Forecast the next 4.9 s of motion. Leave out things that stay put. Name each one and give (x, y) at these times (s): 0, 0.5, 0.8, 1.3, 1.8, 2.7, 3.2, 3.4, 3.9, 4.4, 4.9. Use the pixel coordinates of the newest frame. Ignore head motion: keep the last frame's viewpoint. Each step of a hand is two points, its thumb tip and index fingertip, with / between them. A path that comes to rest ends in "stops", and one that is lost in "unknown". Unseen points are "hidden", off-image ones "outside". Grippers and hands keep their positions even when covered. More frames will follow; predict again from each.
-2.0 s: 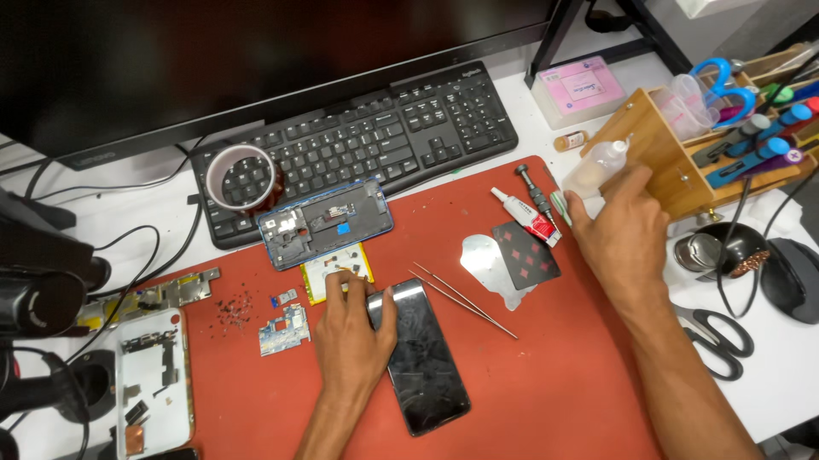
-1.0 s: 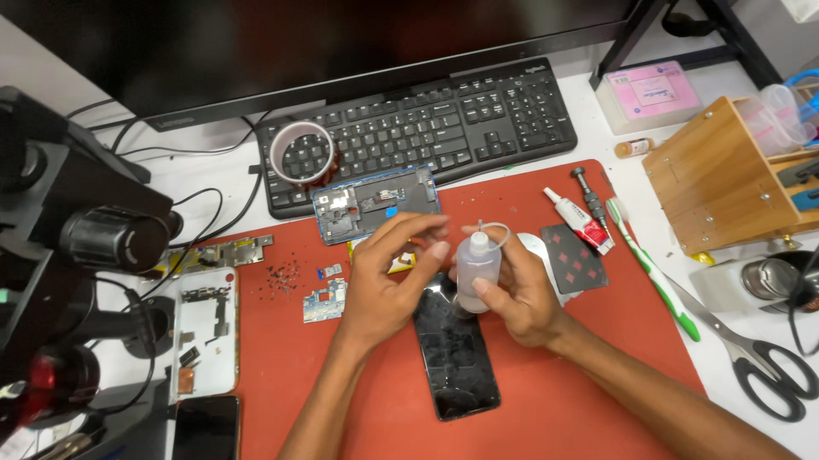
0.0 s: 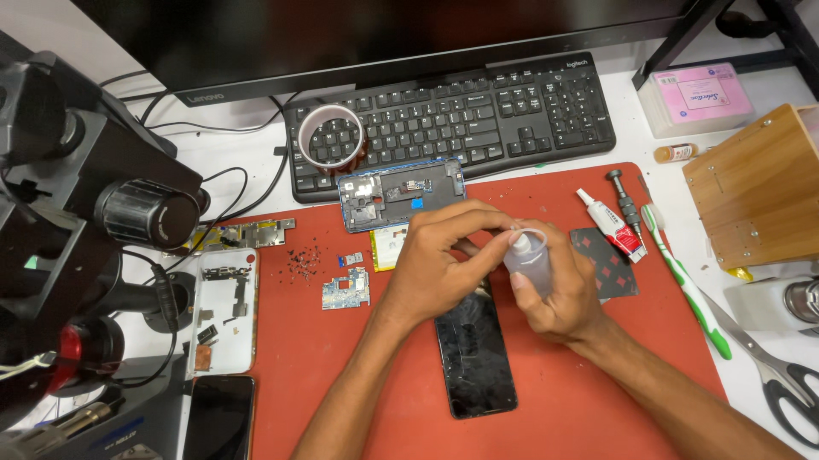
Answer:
translucent squeeze bottle: (529, 263) (510, 277) (515, 275) (525, 273) (523, 262) (525, 268) (522, 272) stops
cracked black phone screen: (473, 346) (473, 346) (473, 346) (473, 346) (476, 343) (452, 325) (446, 325) stops
left hand: (512, 234)/(521, 228) (498, 245)/(511, 243) (504, 242)/(516, 245) (511, 249)/(519, 221) (475, 326)/(463, 270) (448, 289)/(441, 249) (443, 283)/(439, 250) (443, 281)/(439, 250) (441, 280)/(437, 249) stops
right hand: (514, 272)/(522, 222) (493, 284)/(501, 258) (496, 285)/(502, 257) (504, 272)/(507, 248) (502, 269)/(504, 226) (498, 290)/(493, 254) (498, 295)/(491, 260) stops

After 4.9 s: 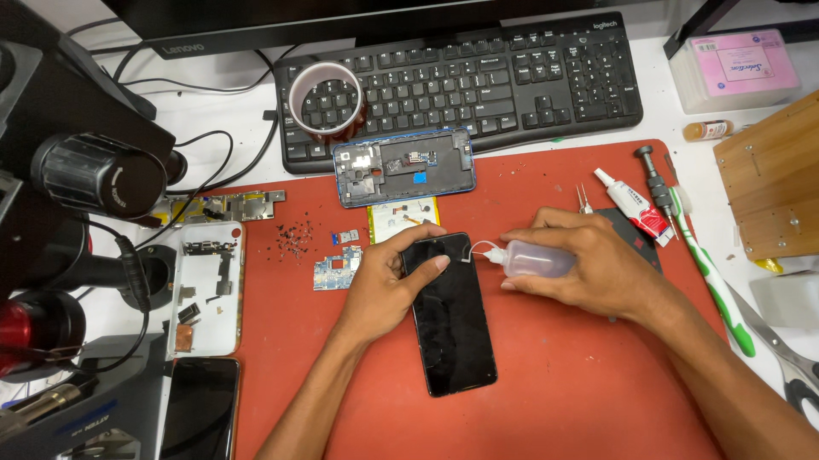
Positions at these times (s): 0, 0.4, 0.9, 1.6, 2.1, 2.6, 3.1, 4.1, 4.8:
translucent squeeze bottle: (535, 259) (539, 258) (543, 272) (541, 280) (547, 294) (544, 315) (544, 318) (536, 263) (531, 256)
cracked black phone screen: (448, 314) (449, 311) (449, 310) (448, 309) (442, 304) (438, 301) (439, 301) (469, 331) (471, 331)
left hand: (444, 257)/(446, 227) (442, 257)/(444, 227) (441, 255)/(445, 237) (440, 254)/(444, 235) (432, 248)/(436, 230) (427, 241)/(431, 225) (423, 240)/(427, 223) (467, 269)/(470, 246) (459, 264)/(461, 251)
right hand: (508, 285)/(499, 244) (512, 283)/(501, 244) (521, 301)/(508, 267) (521, 311)/(509, 275) (527, 333)/(500, 299) (529, 358)/(506, 322) (533, 362)/(511, 328) (527, 277)/(517, 239) (519, 263)/(516, 219)

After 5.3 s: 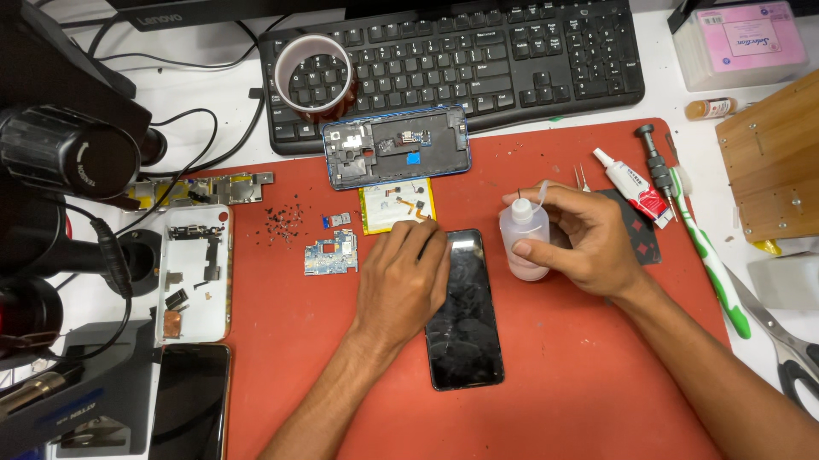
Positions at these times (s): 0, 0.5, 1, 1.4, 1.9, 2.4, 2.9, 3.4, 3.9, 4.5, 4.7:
translucent squeeze bottle: (525, 238) (513, 246) (516, 243) (516, 242) (515, 242) (516, 243) (617, 156) (767, 101) (742, 112) (737, 117) (737, 117)
left hand: (444, 243)/(445, 236) (504, 251)/(497, 211) (509, 198)/(517, 198) (505, 197)/(514, 196) (512, 205)/(515, 199) (513, 212)/(517, 203) (478, 199)/(476, 183) (459, 198)/(458, 198) (460, 250)/(453, 244) (457, 322)/(449, 230) (455, 322)/(436, 223)
right hand: (511, 245)/(509, 203) (490, 268)/(498, 216) (498, 262)/(506, 220) (499, 261)/(507, 216) (498, 260)/(505, 213) (498, 260)/(506, 212) (617, 157)/(647, 109) (754, 95)/outside (717, 111)/(816, 51) (576, 247)/(572, 187) (575, 250)/(577, 200)

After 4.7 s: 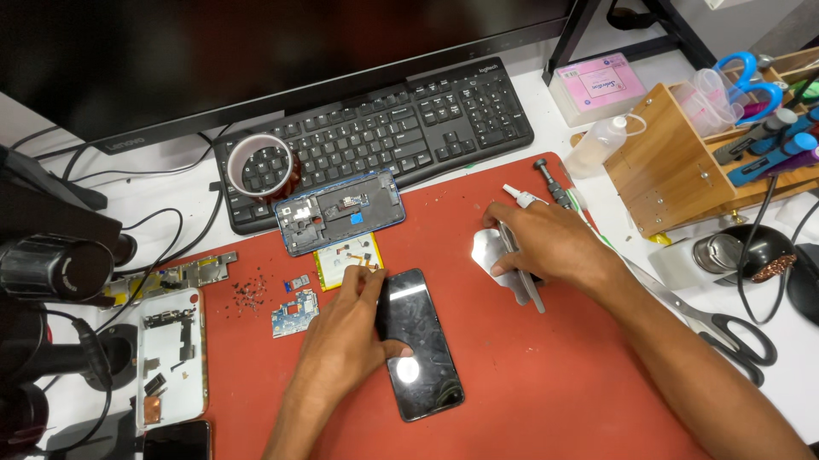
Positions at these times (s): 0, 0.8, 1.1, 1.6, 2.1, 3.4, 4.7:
cracked black phone screen: (418, 345) (413, 345) (384, 359) (378, 367) (410, 347) (419, 352) (421, 347)
thin metal pry sheet: (498, 259) (493, 265) (471, 264) (473, 303) (496, 296) (480, 289) (465, 280)
left hand: (411, 355)/(380, 270) (390, 318)/(393, 285) (371, 321)/(376, 279) (366, 333)/(373, 283) (392, 312)/(392, 279) (409, 307)/(384, 286) (430, 336)/(403, 279)
right hand: (501, 272)/(495, 230) (485, 240)/(483, 234) (469, 229)/(467, 224) (458, 269)/(445, 256) (477, 262)/(465, 255) (448, 282)/(439, 258) (438, 276)/(441, 279)

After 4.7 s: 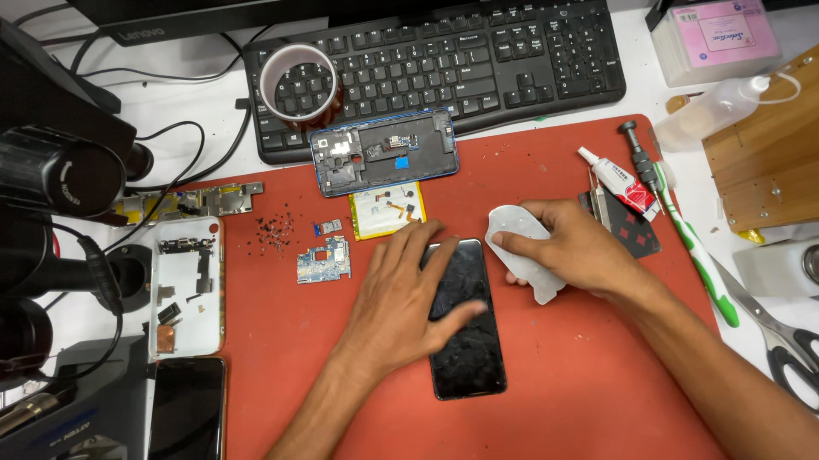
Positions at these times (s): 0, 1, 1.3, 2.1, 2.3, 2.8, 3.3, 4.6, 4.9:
cracked black phone screen: (463, 318) (471, 310) (471, 310) (470, 309) (470, 310) (470, 310) (470, 307) stops
thin metal pry sheet: (525, 252) (521, 260) (520, 258) (509, 253) (509, 258) (510, 258) (512, 244) stops
left hand: (479, 309)/(455, 241) (486, 406)/(462, 249) (485, 407)/(461, 248) (486, 403)/(461, 246) (485, 403)/(461, 246) (484, 402)/(461, 246) (488, 392)/(458, 244) (497, 390)/(462, 244) (498, 389)/(461, 243)
right hand: (496, 243)/(497, 246) (493, 240)/(493, 252) (492, 240)/(494, 254) (493, 237)/(516, 248) (493, 248)/(521, 251) (494, 250)/(521, 261) (489, 229)/(502, 237) (488, 232)/(490, 244) (487, 233)/(497, 244)

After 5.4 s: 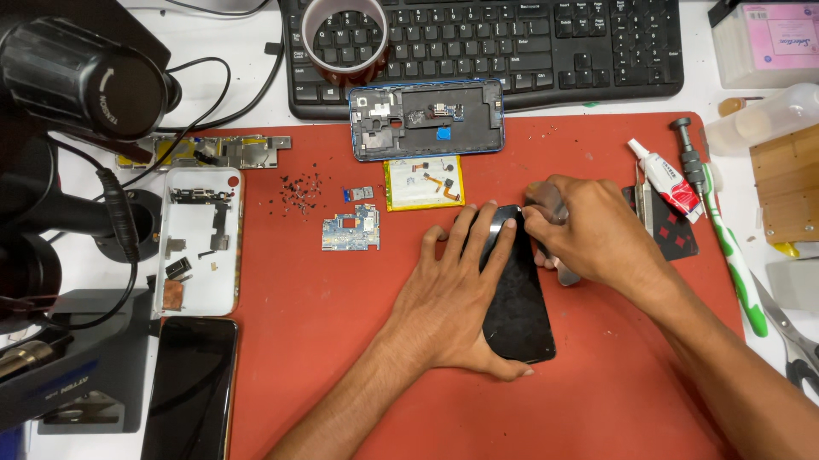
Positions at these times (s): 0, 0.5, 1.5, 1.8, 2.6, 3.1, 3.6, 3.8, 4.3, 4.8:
thin metal pry sheet: (553, 227) (555, 240) (564, 276) (560, 267) (555, 253) (568, 218) (567, 218) (580, 213) (563, 222) (593, 226)
left hand: (527, 377)/(508, 223) (525, 374)/(508, 224) (525, 374)/(509, 226) (524, 374)/(510, 225) (524, 374)/(513, 225) (525, 376)/(509, 225) (526, 374)/(510, 223) (526, 376)/(511, 222) (541, 369)/(512, 223) (543, 370)/(515, 222)
right hand: (532, 210)/(538, 219) (536, 233)/(558, 248) (548, 269)/(576, 285) (543, 259)/(561, 271) (537, 244)/(552, 257) (537, 189)/(545, 209) (530, 226)/(548, 215) (535, 213)/(560, 201) (535, 207)/(556, 205) (598, 166)/(612, 189)

